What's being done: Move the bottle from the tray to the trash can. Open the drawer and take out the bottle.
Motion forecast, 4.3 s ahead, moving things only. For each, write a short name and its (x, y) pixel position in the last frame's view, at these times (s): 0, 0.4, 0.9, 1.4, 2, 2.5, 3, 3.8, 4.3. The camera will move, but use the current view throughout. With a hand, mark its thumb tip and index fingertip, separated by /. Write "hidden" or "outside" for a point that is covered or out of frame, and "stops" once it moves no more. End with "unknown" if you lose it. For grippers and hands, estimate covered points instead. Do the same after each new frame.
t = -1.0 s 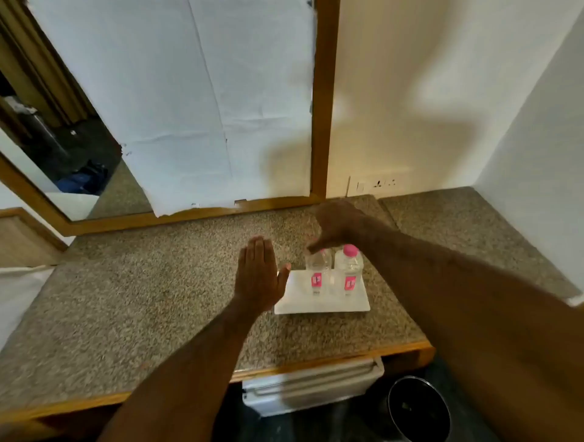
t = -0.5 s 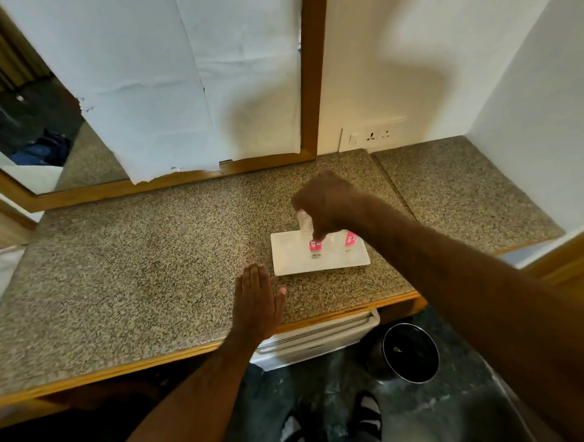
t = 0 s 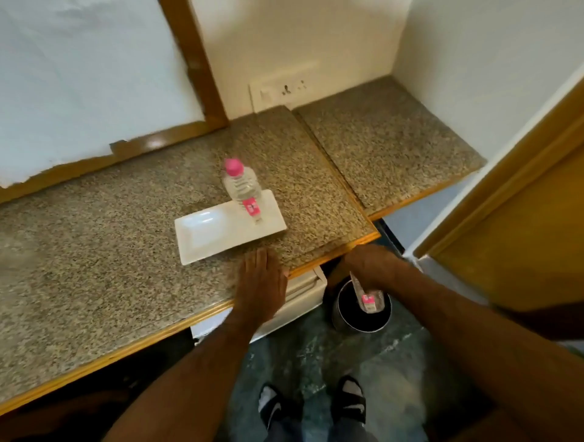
clear water bottle with pink cap: (367, 294) (365, 302) (352, 308) (329, 316) hidden hidden hidden hidden hidden
white mini fridge door: (290, 301) (290, 301) (290, 301) (272, 314) (280, 311) (303, 336) (330, 360) (337, 366) (337, 366)
clear water bottle with pink cap: hidden hidden hidden hidden hidden (257, 336) (257, 336) (268, 340) (275, 342)
clear water bottle with pink cap: hidden hidden hidden hidden hidden (277, 324) (277, 324) (305, 336) (303, 336)
left hand: (285, 273)/(270, 258) (290, 260)/(277, 240) (287, 262)/(276, 243) (225, 353)/(210, 343) (227, 348)/(219, 338) (274, 426)/(265, 406) (305, 431)/(306, 424) (301, 320)/(306, 311) (281, 337)/(272, 329)
right hand: (359, 287)/(352, 272) (370, 304)/(364, 288) (357, 315)/(356, 305) (271, 325)/(272, 317) (253, 332)/(255, 317) (283, 367)/(282, 355) (314, 369)/(316, 370) (306, 334)/(310, 331) (309, 337)/(308, 319)

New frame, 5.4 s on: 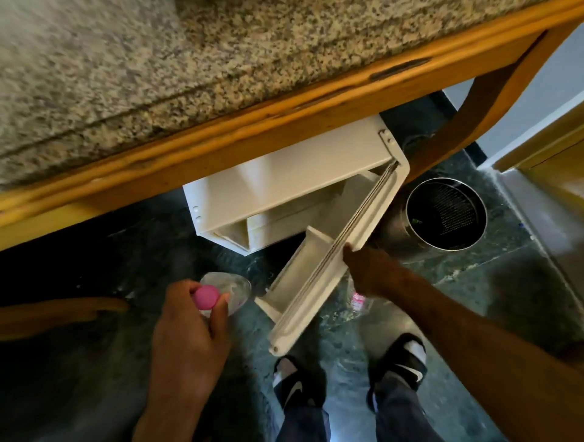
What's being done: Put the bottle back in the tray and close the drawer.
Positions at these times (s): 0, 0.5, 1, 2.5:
white mini fridge door: (336, 255) (305, 218) (296, 214) hidden
clear water bottle with pink cap: (222, 293) (171, 263) (178, 248) hidden
clear water bottle with pink cap: (360, 294) (315, 251) (325, 240) outside
left hand: (227, 297)/(205, 291) (189, 264)/(162, 253) (213, 235)/(183, 224) unknown
right hand: (349, 275)/(350, 242) (305, 232)/(309, 218) (326, 222)/(310, 207) unknown

